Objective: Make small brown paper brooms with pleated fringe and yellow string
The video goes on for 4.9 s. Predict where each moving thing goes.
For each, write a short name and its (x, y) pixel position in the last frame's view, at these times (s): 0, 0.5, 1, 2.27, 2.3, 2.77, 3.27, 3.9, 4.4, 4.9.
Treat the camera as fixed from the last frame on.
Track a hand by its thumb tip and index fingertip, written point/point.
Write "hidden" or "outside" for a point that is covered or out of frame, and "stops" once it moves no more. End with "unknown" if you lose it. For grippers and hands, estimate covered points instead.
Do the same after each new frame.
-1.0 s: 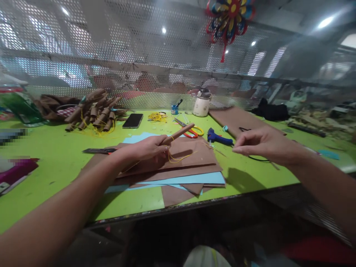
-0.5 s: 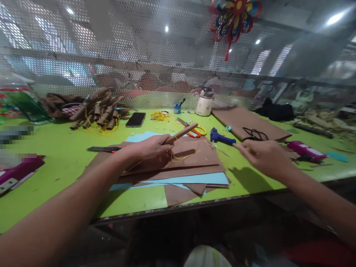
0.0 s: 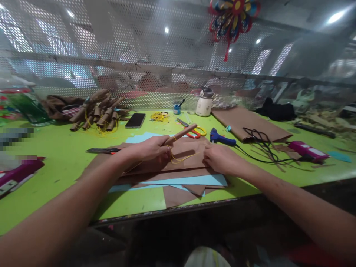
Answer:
brown paper broom with yellow string: (168, 142) (168, 141) (169, 143) (167, 142) (167, 142) (167, 142) (164, 148) (162, 157) stops
left hand: (170, 150)/(171, 150) (172, 150)/(171, 151) (174, 150)/(172, 149) (171, 151)/(170, 150) (171, 151)/(170, 150) (170, 149)/(170, 150) (171, 156)/(176, 151) (167, 160)/(164, 163) unknown
right hand: (205, 158)/(208, 162) (280, 182)/(283, 191) (261, 204)/(258, 207) (251, 192)/(269, 207) (250, 192)/(263, 205) (177, 159)/(177, 154) (196, 143)/(199, 151) (209, 145)/(209, 145) (182, 167)/(183, 169) (187, 166)/(183, 171)

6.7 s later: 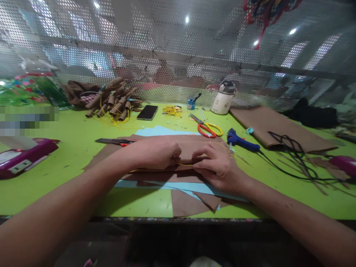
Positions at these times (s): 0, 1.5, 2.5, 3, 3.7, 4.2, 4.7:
left hand: (173, 162)/(170, 165) (180, 163)/(177, 164) (182, 160)/(178, 165) (178, 157)/(179, 156) (180, 157)/(176, 163) stops
right hand: (198, 169)/(195, 172) (193, 156)/(194, 161) (193, 160)/(192, 162) (193, 158)/(192, 160) (192, 158)/(192, 158) (192, 158)/(190, 161) (191, 158)/(192, 158)

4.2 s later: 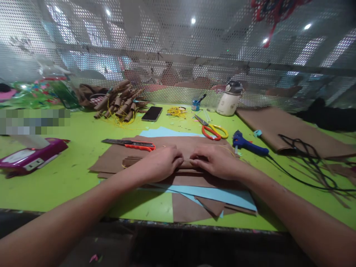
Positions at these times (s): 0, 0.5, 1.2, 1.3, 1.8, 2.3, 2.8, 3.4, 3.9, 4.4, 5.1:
brown paper broom with yellow string: (172, 162) (173, 163) (174, 161) (174, 160) (174, 158) (175, 156) (176, 152) (177, 149) (177, 142) (187, 121) (189, 118)
left hand: (182, 159)/(180, 165) (183, 159)/(179, 166) (183, 160)/(177, 163) (183, 163)/(177, 163) (184, 160)/(175, 163) (182, 156)/(180, 156) (182, 152)/(178, 157) (183, 149)/(180, 150) (181, 150)/(183, 145) (191, 145)/(196, 144) (197, 132)/(205, 129)
right hand: (195, 161)/(193, 164) (194, 161)/(195, 161) (192, 158)/(192, 163) (193, 157)/(193, 162) (200, 162)/(196, 161) (197, 155)/(196, 155) (194, 156)/(194, 156) (194, 153)/(194, 152) (199, 151)/(193, 150) (203, 141)/(202, 148) (206, 148)/(188, 159)

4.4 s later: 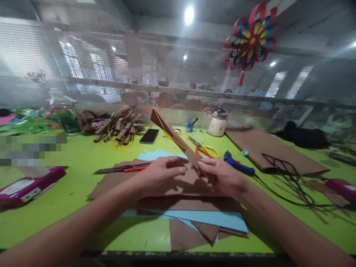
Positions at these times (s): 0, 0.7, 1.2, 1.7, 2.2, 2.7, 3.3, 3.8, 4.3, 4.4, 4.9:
brown paper broom with yellow string: (184, 148) (185, 148) (181, 150) (181, 146) (173, 139) (169, 140) (169, 144) (159, 137) (171, 153) (171, 153) (176, 159)
blue hot glue gun: (238, 165) (238, 165) (238, 165) (238, 165) (238, 165) (238, 165) (238, 165) (238, 165) (232, 161) (232, 162) (243, 144)
left hand: (188, 170)/(192, 168) (192, 161)/(198, 157) (186, 154)/(189, 151) (187, 150)/(190, 147) (179, 141)/(184, 137) (176, 143)/(180, 140) (173, 147)/(176, 144) (165, 143)/(169, 140) (176, 152)/(179, 151) (176, 153)/(179, 151) (182, 156)/(183, 157)
right hand: (198, 165)/(197, 171) (200, 173)/(186, 183) (195, 170)/(185, 177) (191, 195)/(182, 179) (186, 185)/(177, 201) (187, 180)/(188, 192) (185, 193)/(189, 203) (225, 257)/(201, 238) (239, 167)/(235, 163) (239, 169)/(235, 166) (243, 148)/(235, 153)

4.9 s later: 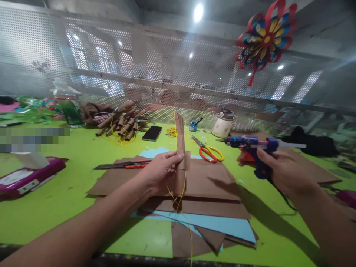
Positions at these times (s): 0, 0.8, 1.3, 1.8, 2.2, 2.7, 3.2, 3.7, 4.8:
brown paper broom with yellow string: (181, 159) (186, 152) (186, 152) stops
blue hot glue gun: (253, 147) (235, 158) (235, 159) (237, 162) (236, 165) (237, 162) (237, 165) (236, 170) (233, 171)
left hand: (188, 156)/(188, 157) (192, 159)/(194, 161) (192, 160)/(197, 160) (191, 159)/(197, 158) (191, 159)/(195, 159) (193, 161)/(198, 158) (192, 161)/(197, 159) (192, 159)/(195, 159) (190, 158)/(194, 157)
right hand: (253, 152)/(243, 156) (237, 165)/(225, 173) (236, 167)/(228, 176) (237, 171)/(233, 181) (236, 174)/(234, 183) (237, 173)/(234, 177) (238, 175)/(233, 176) (237, 181)/(234, 181) (234, 182)/(227, 180)

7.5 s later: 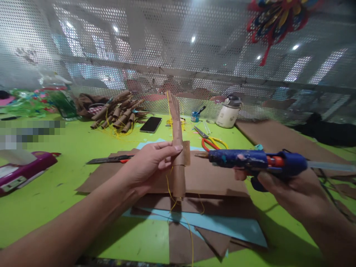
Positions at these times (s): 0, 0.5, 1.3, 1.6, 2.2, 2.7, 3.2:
blue hot glue gun: (257, 162) (241, 161) (254, 164) (245, 162) (251, 177) (236, 147) (238, 149)
left hand: (185, 148)/(185, 151) (189, 153)/(189, 155) (190, 153)/(195, 155) (190, 152)/(195, 151) (188, 150)/(192, 153) (188, 150)/(188, 152) (189, 153)/(189, 150)
right hand: (249, 177)/(240, 175) (237, 174)/(233, 169) (249, 179)/(243, 163) (246, 176)/(241, 161) (242, 184)/(236, 164) (234, 155)/(233, 147) (240, 155)/(237, 149)

